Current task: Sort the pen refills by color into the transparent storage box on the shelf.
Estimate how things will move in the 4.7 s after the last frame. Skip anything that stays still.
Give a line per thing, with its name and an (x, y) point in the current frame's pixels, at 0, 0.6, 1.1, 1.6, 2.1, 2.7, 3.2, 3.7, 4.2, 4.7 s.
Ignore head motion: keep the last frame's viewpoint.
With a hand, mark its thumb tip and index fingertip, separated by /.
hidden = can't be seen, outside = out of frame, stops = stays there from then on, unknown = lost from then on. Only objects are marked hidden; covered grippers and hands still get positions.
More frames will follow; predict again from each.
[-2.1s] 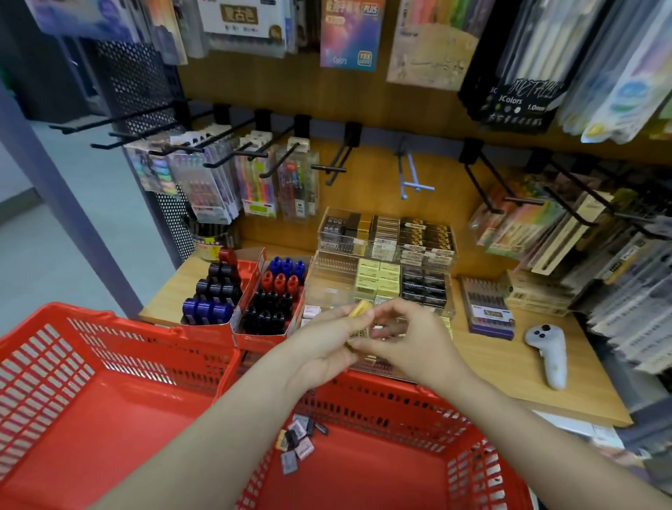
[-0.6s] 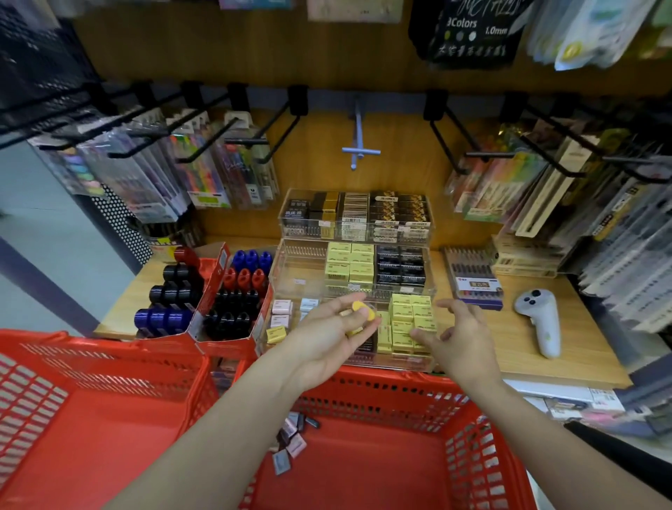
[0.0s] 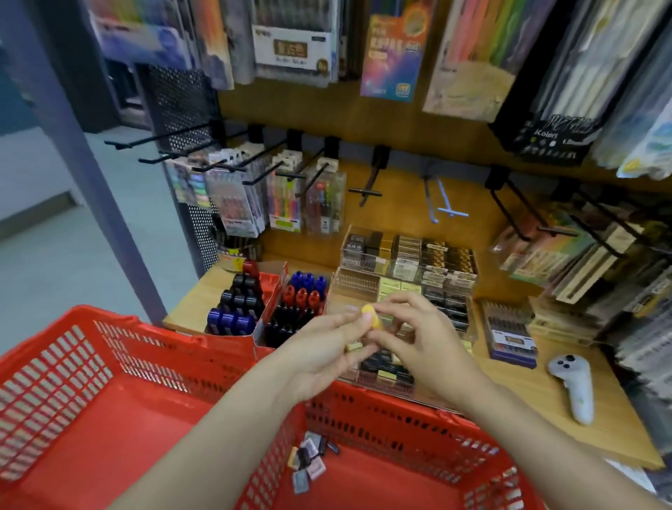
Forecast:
orange-yellow eraser: (370, 314) (353, 287) (342, 287) stops
pale yellow eraser: hidden (316, 299) (322, 295) (435, 324) (438, 358) (442, 376) hidden hidden hidden hidden
pale yellow eraser with barcode: hidden (397, 354) (397, 354) (397, 354) (397, 354) (397, 354) (397, 354) (420, 341) (447, 326) (469, 344)
pale yellow eraser: (386, 375) (386, 375) (386, 375) (386, 375) (386, 375) (386, 375) (386, 375) (386, 375) (402, 359) (419, 342)
left hand: (374, 314)/(384, 320) (321, 303)/(325, 294) (321, 298)/(326, 289) (434, 336)/(437, 319) (435, 366)/(440, 351) (443, 368)/(434, 347) (351, 327)/(358, 323) (379, 363)/(382, 363) (402, 370)/(376, 364) (418, 338)/(413, 340)
right hand: (367, 332)/(361, 306) (351, 281)/(354, 277) (349, 291)/(347, 285) (427, 330)/(428, 315) (465, 377)/(478, 360) (459, 373)/(473, 368) (449, 354)/(446, 349) (389, 346)/(398, 336) (446, 327)/(442, 323) (460, 348)/(463, 339)

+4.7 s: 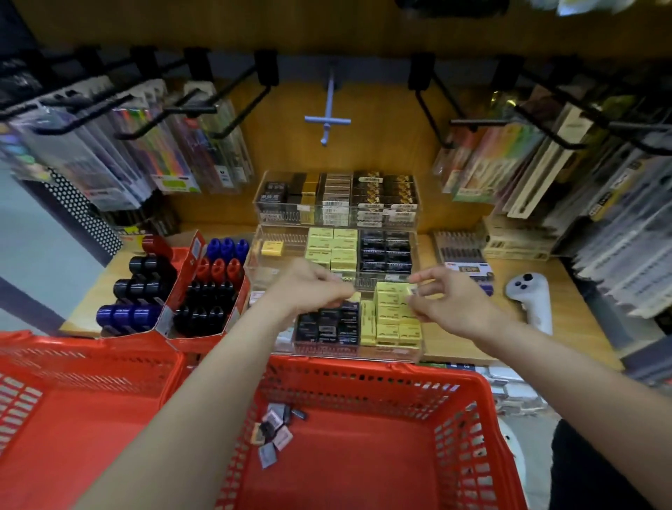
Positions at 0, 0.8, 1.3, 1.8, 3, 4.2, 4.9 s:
pale yellow eraser with barcode: (413, 289) (413, 299) (413, 296) (395, 286) (365, 305) (360, 299) (369, 305)
pale yellow eraser: (354, 298) (357, 295) (368, 303) (369, 309) hidden hidden hidden
left hand: (352, 294)/(347, 297) (359, 306)/(356, 282) (357, 301)/(370, 287) (368, 348)/(360, 294) (360, 304)/(360, 284) (363, 310)/(362, 283) (371, 312)/(368, 294)
right hand: (402, 295)/(405, 284) (411, 300)/(404, 281) (411, 298)/(405, 283) (387, 293)/(388, 272) (420, 276)/(411, 271) (397, 323)/(409, 299) (389, 320)/(415, 291)

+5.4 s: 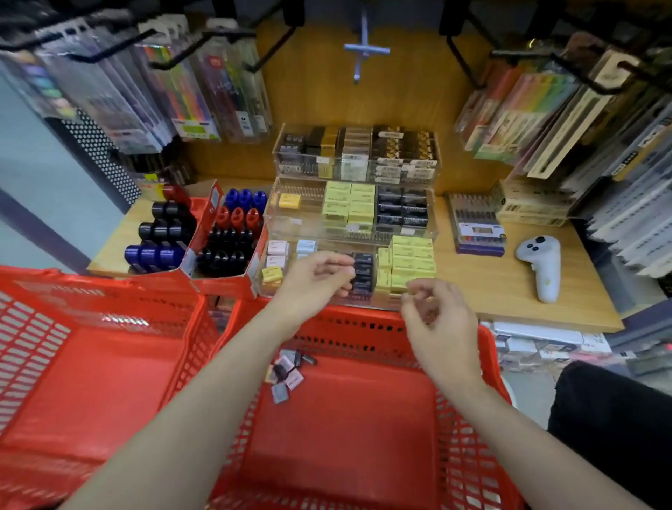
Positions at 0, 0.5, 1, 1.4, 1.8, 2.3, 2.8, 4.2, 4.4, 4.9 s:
black eraser: (309, 360) (311, 369) (312, 376) (268, 405) (270, 413) (274, 341) (305, 275) (257, 263) (256, 268) (271, 275)
black eraser: (279, 372) (279, 372) (279, 372) (279, 372) (277, 380) (346, 354) (378, 267) hidden hidden hidden
black eraser: (298, 359) (298, 359) hidden hidden hidden (289, 337) (327, 279) (283, 245) (282, 250) (296, 257)
left hand: (349, 273)/(354, 267) (271, 429)/(271, 426) (280, 410)/(285, 405) (270, 388)/(277, 390) (273, 400)/(281, 392) (293, 348)/(296, 330) (324, 272)/(337, 262) (269, 232)/(281, 239) (267, 237)/(279, 245) (286, 249)/(291, 253)
right hand: (407, 299)/(405, 288) (316, 392)/(300, 359) (314, 381)/(312, 369) (286, 381)/(282, 367) (276, 387)/(276, 370) (342, 351)/(341, 344) (369, 283)/(366, 255) (345, 284)/(342, 275) (343, 287)/(341, 280) (356, 272)/(355, 260)

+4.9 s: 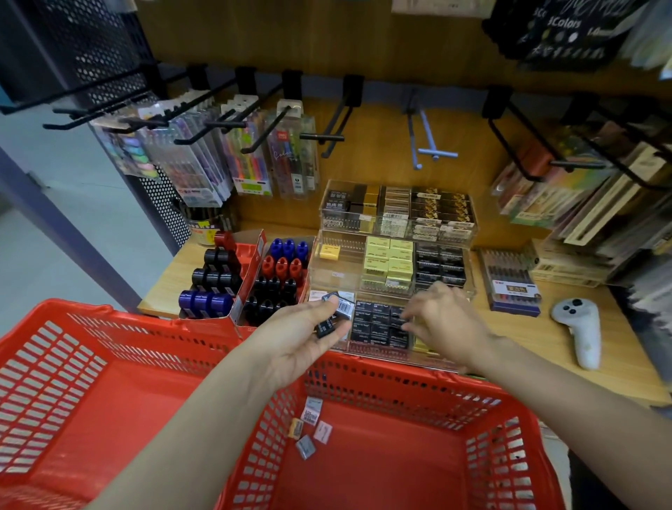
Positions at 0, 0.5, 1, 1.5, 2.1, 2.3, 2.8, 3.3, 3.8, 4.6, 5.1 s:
black eraser: (324, 327) (353, 328) (384, 330) (427, 325) (424, 306) (427, 324) (460, 350) (464, 338) (418, 307) (409, 298) hidden
black eraser: hidden (420, 278) (429, 291) (442, 302) (457, 314) (455, 342) (486, 374) (462, 333) (444, 302) (433, 300) (459, 304)
black eraser: (343, 307) (372, 307) (400, 315) (385, 313) (371, 318) (379, 305) (370, 315) hidden hidden hidden hidden
left hand: (342, 304)/(343, 306) (372, 307)/(370, 309) (401, 311)/(408, 305) (421, 316)/(416, 302) (378, 312)/(378, 288) (387, 310)/(384, 300) (368, 314)/(371, 310) (378, 334)/(380, 332) (370, 330)/(378, 333) (402, 304)/(406, 298) (393, 332)/(396, 330)
right hand: (400, 324)/(397, 311) (419, 288)/(415, 271) (428, 300)/(420, 291) (417, 303)/(404, 308) (421, 315)/(420, 313) (429, 323)/(421, 321) (470, 357)/(454, 344) (470, 340)/(460, 331) (422, 301)/(419, 299) (404, 305)/(405, 298) (436, 308)/(446, 295)

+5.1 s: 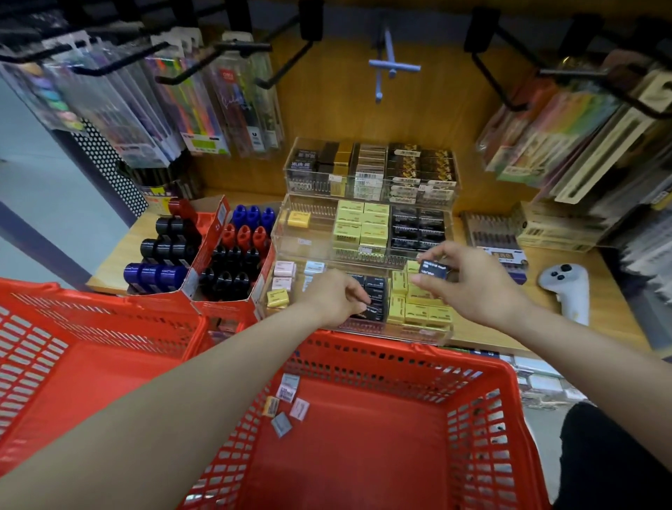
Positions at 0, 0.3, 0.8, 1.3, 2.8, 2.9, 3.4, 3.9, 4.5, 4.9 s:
black eraser: (434, 270) (429, 267) (420, 273) (417, 269) hidden hidden hidden hidden hidden hidden
left hand: (365, 305)/(368, 302) (370, 308)/(370, 307) (368, 307)/(371, 305) (369, 302)/(367, 288) (371, 308)/(372, 293) (373, 309)/(374, 305) (370, 312)/(373, 307) (366, 314)/(368, 313) (377, 281)/(381, 266) (388, 277)/(397, 261)
right hand: (409, 276)/(421, 262) (408, 272)/(418, 256) (401, 278)/(408, 270) (401, 275)/(408, 261) (415, 297)/(406, 286) (407, 311)/(399, 293) (406, 319)/(398, 274) (408, 315)/(398, 274) (419, 301)/(421, 266) (444, 293)/(440, 276)

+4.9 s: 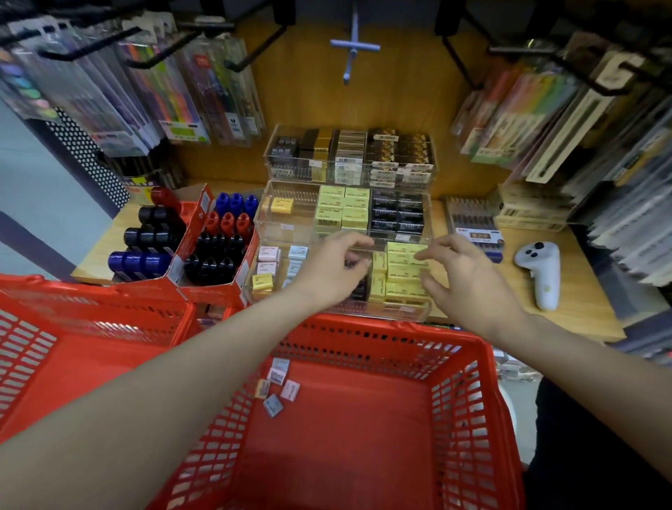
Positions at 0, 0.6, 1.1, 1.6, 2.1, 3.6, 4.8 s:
pink eraser: (290, 390) (290, 390) (278, 408) (282, 409) (286, 409) (263, 442) (259, 438)
light blue eraser: (280, 365) (280, 365) (280, 365) (280, 365) (280, 365) hidden (269, 420)
left hand: (366, 259)/(375, 243) (269, 430)/(264, 417) (261, 434)/(265, 427) (267, 400)/(276, 403) (273, 402)/(280, 411) (264, 411)/(267, 417) (260, 400)/(266, 399)
right hand: (420, 273)/(416, 257) (294, 430)/(301, 394) (270, 416)/(283, 395) (270, 434)/(272, 406) (289, 425)/(286, 392) (277, 387)/(256, 363) (285, 422)/(269, 395)

